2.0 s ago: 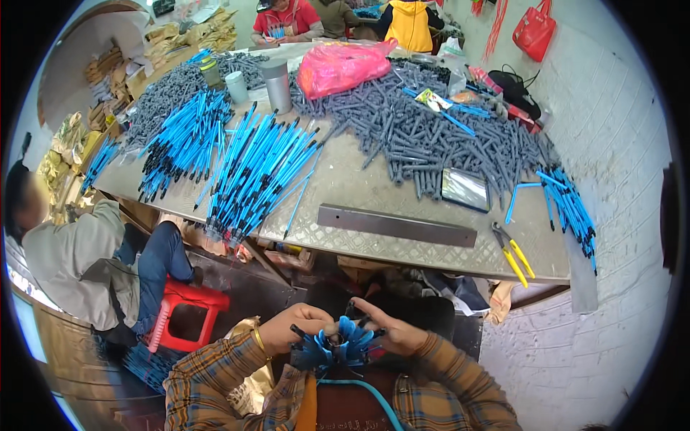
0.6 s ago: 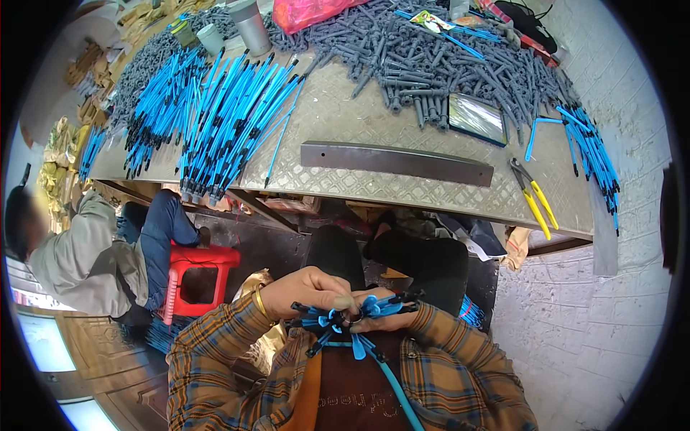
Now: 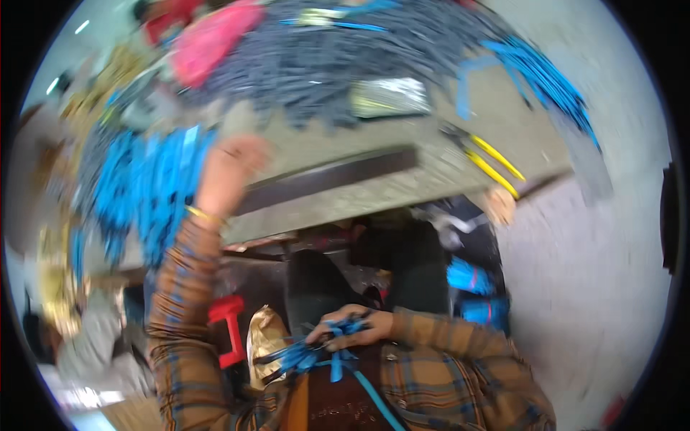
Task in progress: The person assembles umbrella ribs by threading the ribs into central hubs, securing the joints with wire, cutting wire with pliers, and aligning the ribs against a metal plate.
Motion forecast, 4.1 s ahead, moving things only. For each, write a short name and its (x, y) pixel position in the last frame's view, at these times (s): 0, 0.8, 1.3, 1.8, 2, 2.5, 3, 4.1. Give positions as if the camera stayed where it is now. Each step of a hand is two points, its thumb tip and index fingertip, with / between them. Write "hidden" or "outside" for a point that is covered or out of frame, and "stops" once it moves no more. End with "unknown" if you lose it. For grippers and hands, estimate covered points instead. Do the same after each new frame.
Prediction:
wired bundle of blue umbrella ribs: (318, 347) (280, 348) (321, 362) (316, 360) (317, 362) (318, 363) (319, 364) (319, 369)
gray plastic hub: hidden (187, 101) (305, 318) (310, 348) (315, 351) (313, 355) stops
left hand: (252, 157)/(257, 156) (195, 105)/(192, 99) (300, 325)/(302, 311) (303, 350)/(312, 340) (303, 355)/(315, 343) (297, 361)/(308, 348) (302, 370)/(308, 348) (313, 374)/(309, 357)
right hand: (325, 352)/(318, 344) (310, 362)/(301, 350) (337, 364)/(327, 353) (326, 362)/(329, 350) (327, 362)/(331, 352) (326, 361)/(327, 349) stops

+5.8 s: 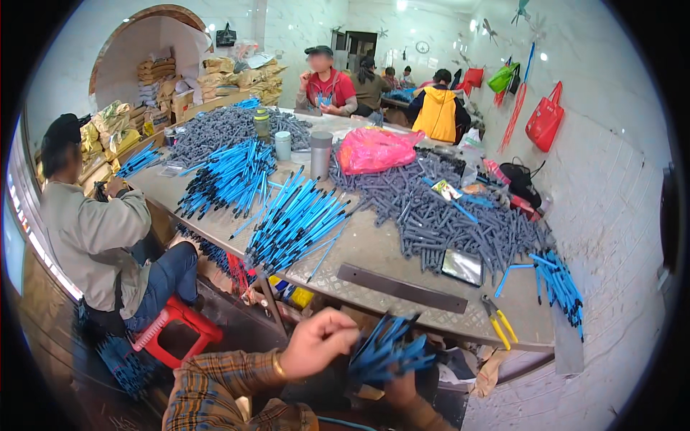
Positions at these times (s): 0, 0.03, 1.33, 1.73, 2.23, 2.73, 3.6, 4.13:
wired bundle of blue umbrella ribs: (386, 350) (391, 344) (363, 359) (362, 353) (352, 364) (347, 374) (357, 363) (356, 353)
left hand: (361, 366)/(367, 329) (358, 368)/(361, 330) (357, 367)/(364, 352) (355, 364)/(364, 351) (350, 369)/(359, 355) (351, 372)/(351, 362) (356, 374)/(360, 365) (360, 369)/(357, 364)
right hand: (374, 368)/(369, 360) (375, 362)/(370, 354) (363, 378)/(362, 356) (360, 381)/(359, 355) (353, 370)/(357, 367) (354, 376)/(358, 373) (373, 367)/(373, 364) (494, 327)/(503, 322)

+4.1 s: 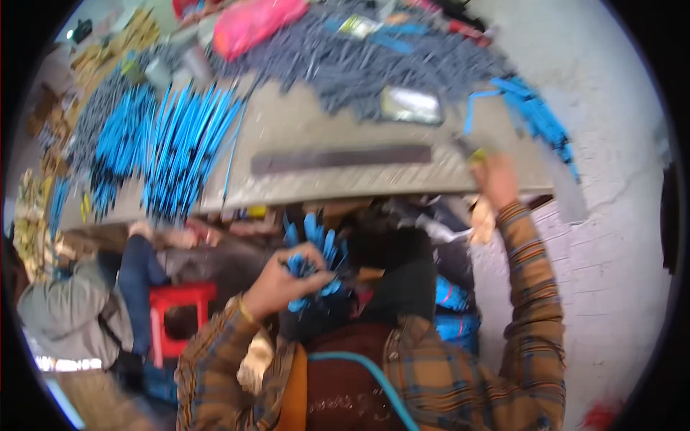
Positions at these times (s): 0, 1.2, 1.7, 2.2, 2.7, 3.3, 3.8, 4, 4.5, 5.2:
wired bundle of blue umbrella ribs: (313, 262) (336, 279) (339, 265) (309, 278) (317, 284) (325, 295) (324, 293) (321, 294) (323, 293) (321, 259)
gray plastic hub: (302, 266) (325, 283) (328, 272) (300, 278) (309, 283) (319, 295) (318, 295) (317, 296) (315, 293) (315, 263)
yellow-handled pliers: (474, 157) (394, 311) (409, 288) (356, 288) (364, 292) (374, 307) (374, 307) (369, 313) (370, 304) (470, 214)
left hand: (327, 281)/(320, 275) (337, 308)/(339, 280) (342, 301)/(345, 273) (323, 308)/(325, 276) (332, 312)/(333, 281) (338, 321)/(340, 289) (336, 321)/(340, 291) (332, 324)/(342, 294) (333, 322)/(337, 295) (328, 285)/(335, 257)
right hand: (474, 169)/(482, 161) (403, 317)/(388, 313) (420, 302)/(401, 279) (397, 320)/(364, 302) (395, 321)/(376, 302) (397, 314)/(392, 320) (391, 314)/(387, 323) (385, 319)/(387, 330) (385, 317)/(386, 319) (467, 235)/(478, 224)

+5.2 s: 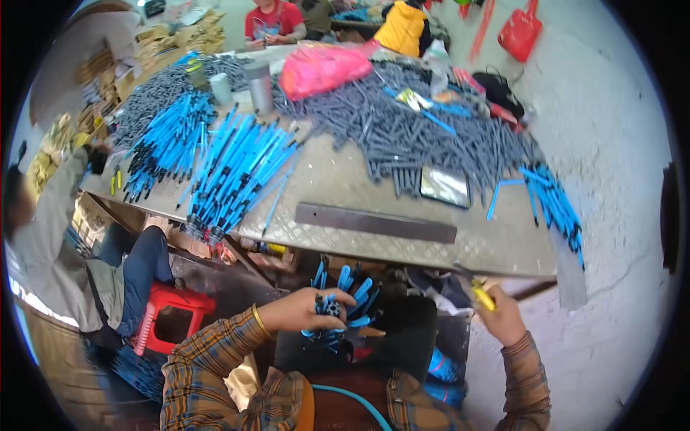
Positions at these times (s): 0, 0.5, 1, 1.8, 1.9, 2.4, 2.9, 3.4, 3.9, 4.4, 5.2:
wired bundle of blue umbrella ribs: (340, 307) (389, 306) (337, 196) (258, 181) (260, 179) (267, 180) stops
gray plastic hub: (333, 309) (302, 309) (266, 307) hidden hidden hidden hidden hidden hidden hidden hidden
yellow-handled pliers: (479, 291) (506, 249) stops
bunch of loose blue umbrella ribs: hidden hidden hidden hidden hidden hidden hidden (549, 206) (412, 231) (391, 278) (439, 239)
left hand: (341, 331)/(352, 308) (376, 340)/(393, 314) (204, 166)/(199, 142) (252, 195)/(239, 155) (249, 197)/(236, 155) (250, 202)/(240, 158) (257, 193)/(259, 149) (304, 231)/(319, 201) (404, 183)/(399, 161) (359, 215)/(381, 237) (398, 176)/(416, 191)
right hand: (473, 309)/(484, 301) (406, 322)/(405, 289) (306, 217)/(296, 208) (268, 188)/(267, 192) (305, 189)/(306, 179) (552, 215)/(562, 210) (527, 227)/(534, 227) (541, 221)/(542, 230) (437, 291)/(443, 291) (433, 320)/(415, 304) (462, 297)/(450, 283)

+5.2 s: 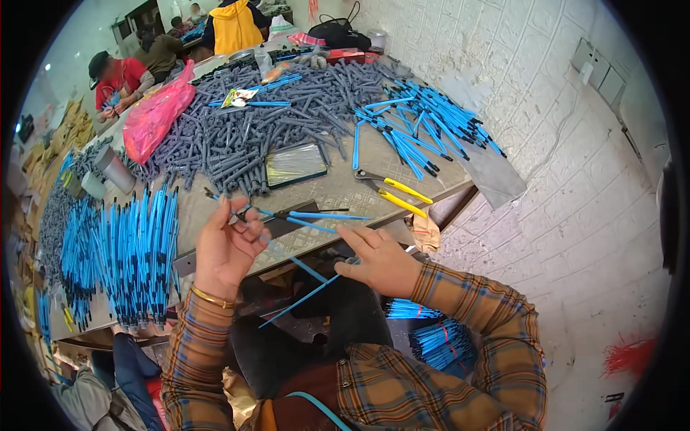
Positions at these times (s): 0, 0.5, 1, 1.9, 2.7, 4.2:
bunch of loose blue umbrella ribs: (296, 232) (260, 288) (245, 305) (194, 288) (254, 317) (250, 313)
blue folding umbrella rib: hidden hidden (397, 111) (271, 271) hidden hidden
left hand: (223, 200)/(248, 202) (217, 290)/(239, 285) (227, 299)/(242, 273) (201, 264)/(183, 260) (226, 327)/(239, 326) (246, 298)/(258, 283)
right hand: (361, 269)/(338, 264) (421, 166)/(418, 155) (427, 137)/(434, 142) (365, 324)/(361, 294) (419, 156)/(422, 153) (382, 166)/(394, 162)

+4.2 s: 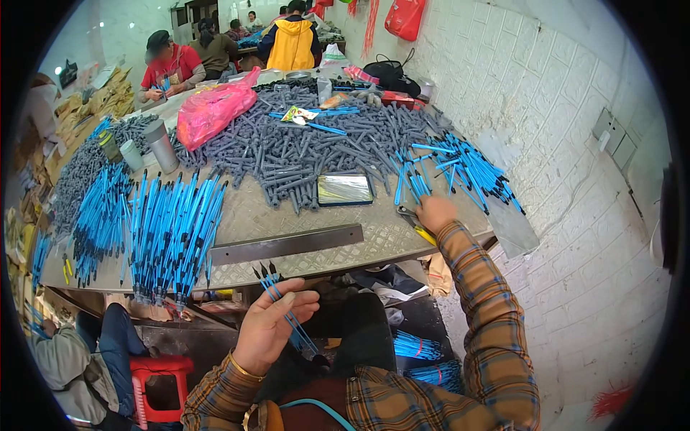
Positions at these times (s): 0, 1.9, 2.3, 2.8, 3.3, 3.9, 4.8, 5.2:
bunch of loose blue umbrella ribs: (286, 310) (290, 260) (291, 267) (326, 284) (283, 281) (274, 297) (247, 307) (228, 288)
blue folding umbrella rib: hidden (326, 252) (336, 262) hidden hidden hidden hidden hidden
blue folding umbrella rib: hidden hidden hidden hidden (386, 204) (306, 278) hidden hidden
blue folding umbrella rib: hidden hidden hidden hidden (312, 197) (294, 202) (278, 199) (336, 185)
left hand: (286, 294)/(299, 284) (297, 245)/(292, 237) (285, 246)/(278, 241) (332, 275)/(347, 274) (287, 264)/(291, 254) (256, 265)/(253, 257) (247, 306)/(256, 291) (226, 272)/(232, 258)
right hand: (417, 205)/(427, 204) (369, 317)/(376, 315) (385, 295)/(381, 282) (477, 205)/(482, 204) (427, 249)/(434, 257) (354, 333)/(368, 325) (343, 202)/(343, 198) (386, 235)/(390, 247)

